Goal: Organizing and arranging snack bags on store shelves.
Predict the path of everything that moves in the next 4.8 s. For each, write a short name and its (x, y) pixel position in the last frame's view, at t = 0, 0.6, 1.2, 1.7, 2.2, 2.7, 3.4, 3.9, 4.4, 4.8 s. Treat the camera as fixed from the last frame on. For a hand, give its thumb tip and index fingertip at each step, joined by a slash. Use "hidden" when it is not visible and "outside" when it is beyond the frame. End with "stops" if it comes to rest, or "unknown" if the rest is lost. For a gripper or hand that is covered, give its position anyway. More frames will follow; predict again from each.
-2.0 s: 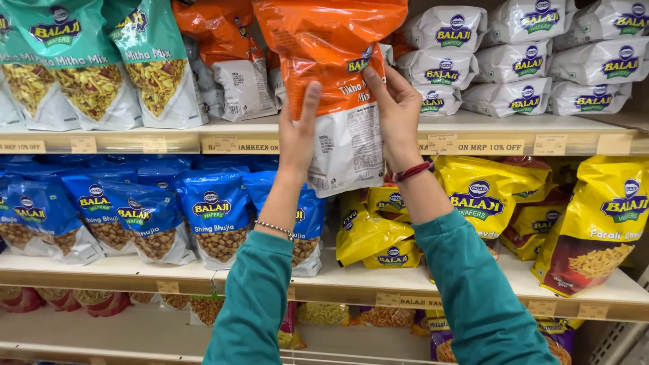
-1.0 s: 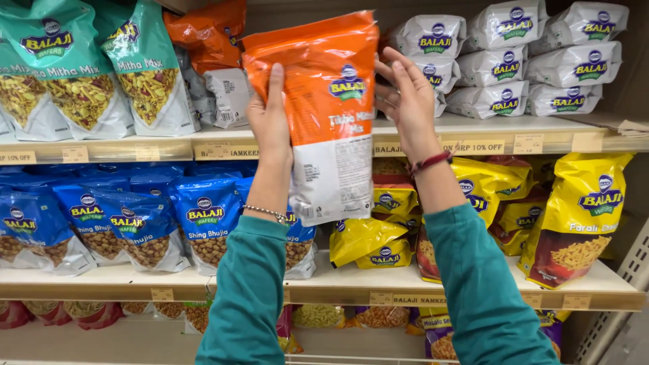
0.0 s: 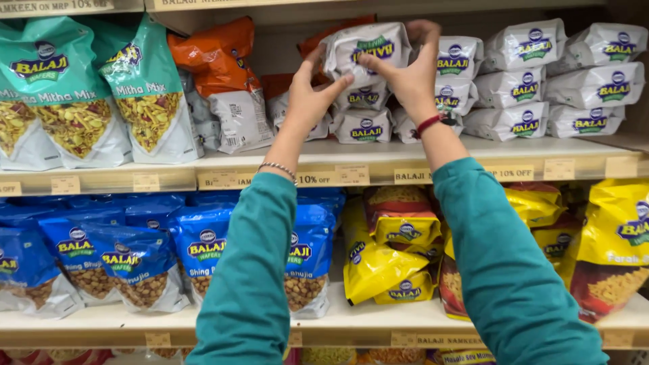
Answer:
orange and white Balaji snack bag: (363, 53) (377, 53) (368, 61) (368, 60) (366, 57) hidden hidden hidden (363, 62) (363, 62)
orange and white Balaji snack bag: (284, 106) (284, 106) (303, 108) (315, 97) (337, 42) (509, 52) (479, 152) (485, 88) (502, 55) (483, 61)
left hand: (355, 84)/(326, 46) (364, 64)/(345, 41) (311, 144)/(311, 106) (308, 120)/(307, 94) (301, 136)/(308, 100) (398, 212)/(431, 182) (383, 141)/(374, 127) (419, 67)/(406, 50) (488, 118)/(444, 82) (459, 125)/(428, 117)
right hand: (364, 60)/(403, 30) (398, 63)/(407, 44) (346, 105)/(344, 67) (352, 113)/(343, 72) (352, 108)/(345, 63) (422, 93)/(394, 91) (509, 133)/(478, 123) (546, 87)/(539, 65) (495, 127)/(521, 83) (482, 121)/(534, 92)

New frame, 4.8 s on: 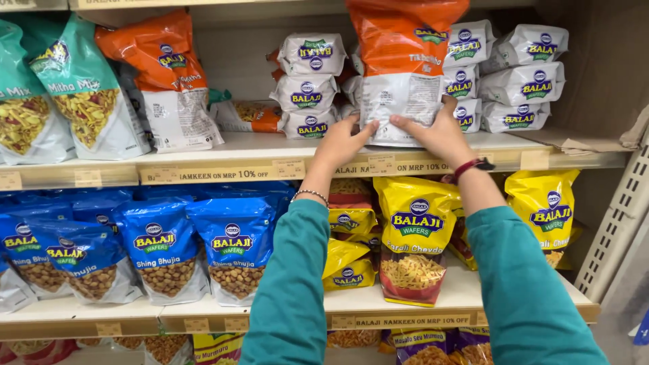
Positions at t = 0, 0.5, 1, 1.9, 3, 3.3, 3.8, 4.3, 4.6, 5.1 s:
orange and white Balaji snack bag: (404, 66) (400, 67) (404, 81) stops
orange and white Balaji snack bag: (165, 81) (165, 81) (165, 81) (149, 85) (168, 85) (209, 88) (321, 82) stops
orange and white Balaji snack bag: (247, 116) (247, 116) (247, 116) (247, 116) (247, 116) (247, 116) (246, 118) (229, 128) (234, 133) (196, 142)
left hand: (378, 125)/(358, 115) (376, 136)/(356, 121) (263, 110)/(254, 100) (186, 128)/(182, 89) (191, 116)/(142, 70) (203, 100)/(166, 66) (220, 120)/(222, 82) (237, 133)/(224, 117) (242, 166)/(220, 117) (198, 177)/(187, 136)
right hand: (396, 122)/(446, 96) (405, 132)/(441, 86) (402, 113)/(425, 91) (243, 126)/(243, 121) (240, 118)/(247, 96) (212, 137)/(231, 87) (306, 110)/(342, 65) (289, 119)/(287, 93) (290, 121)/(290, 92) (288, 130)/(291, 100)

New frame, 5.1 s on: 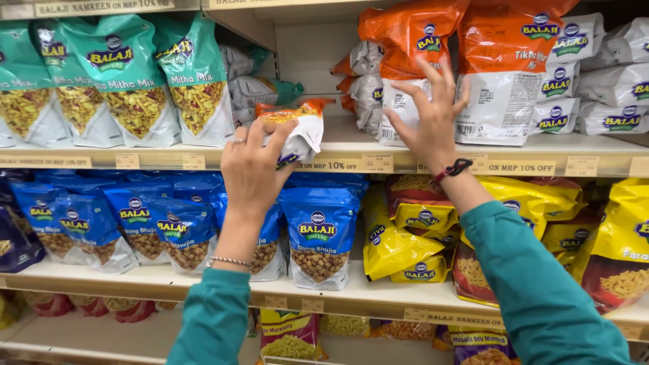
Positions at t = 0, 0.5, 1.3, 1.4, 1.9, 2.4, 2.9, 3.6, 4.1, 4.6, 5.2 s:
orange and white Balaji snack bag: (414, 73) (417, 75) (417, 75) (417, 75) (417, 75) (417, 75) (417, 75) (413, 86) (395, 77) (391, 79) (391, 88)
orange and white Balaji snack bag: (291, 130) (322, 128) (285, 126) (286, 121) (300, 119) (311, 117) (304, 120) (313, 122) stops
left hand: (294, 165)/(294, 122) (333, 175)/(339, 148) (265, 101)/(259, 104) (259, 86)/(254, 104) (293, 133)/(286, 105) (298, 130)/(296, 105) (298, 131)/(289, 102) (381, 111)/(376, 112) (363, 107)/(360, 109) (362, 104)/(362, 107) (365, 89)/(359, 87)
right hand: (382, 121)/(390, 89) (378, 111)/(381, 93) (310, 130)/(333, 80) (303, 160)/(302, 94) (306, 134)/(327, 110) (338, 87)/(347, 75) (327, 96)/(333, 80) (452, 99)/(461, 87) (437, 98)/(431, 96) (435, 96)/(430, 98) (442, 101)/(440, 105)

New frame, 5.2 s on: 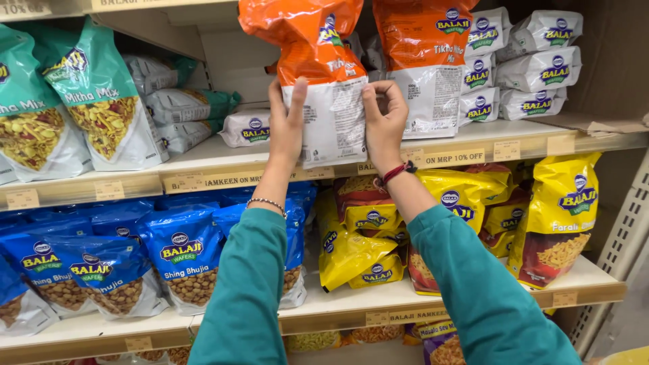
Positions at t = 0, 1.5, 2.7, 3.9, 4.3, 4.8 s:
orange and white Balaji snack bag: (280, 56) (280, 56) (327, 46) (345, 36) stops
orange and white Balaji snack bag: (426, 63) (426, 63) (426, 63) (438, 51) (426, 50) (306, 79)
orange and white Balaji snack bag: (319, 79) (249, 91) (244, 78) stops
left hand: (291, 81)/(287, 79) (207, 51)/(236, 69) (316, 46)/(303, 37) (317, 69)/(309, 55) (381, 68)/(366, 75) (279, 55)/(294, 67)
right hand: (367, 88)/(366, 92) (271, 143)/(274, 71) (343, 41)/(345, 26) (463, 30)/(500, 18) (449, 44)/(447, 60) (354, 75)/(353, 53)

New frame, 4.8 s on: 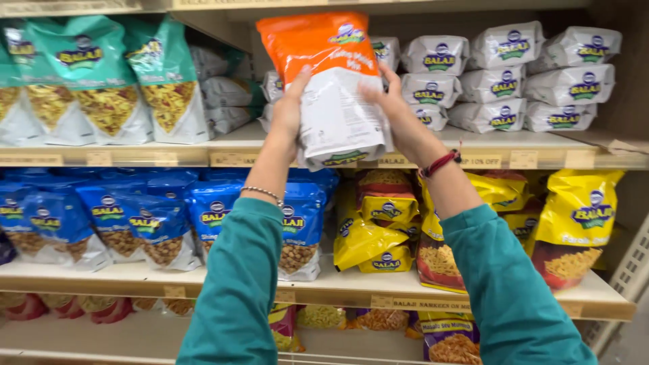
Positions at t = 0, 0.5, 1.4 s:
orange and white Balaji snack bag: (331, 89) (274, 56) (298, 51)
left hand: (308, 71)/(321, 80) (242, 62)/(236, 56) (274, 62)/(267, 49)
right hand: (365, 93)/(369, 72) (276, 94)/(288, 44) (307, 64)/(302, 56)

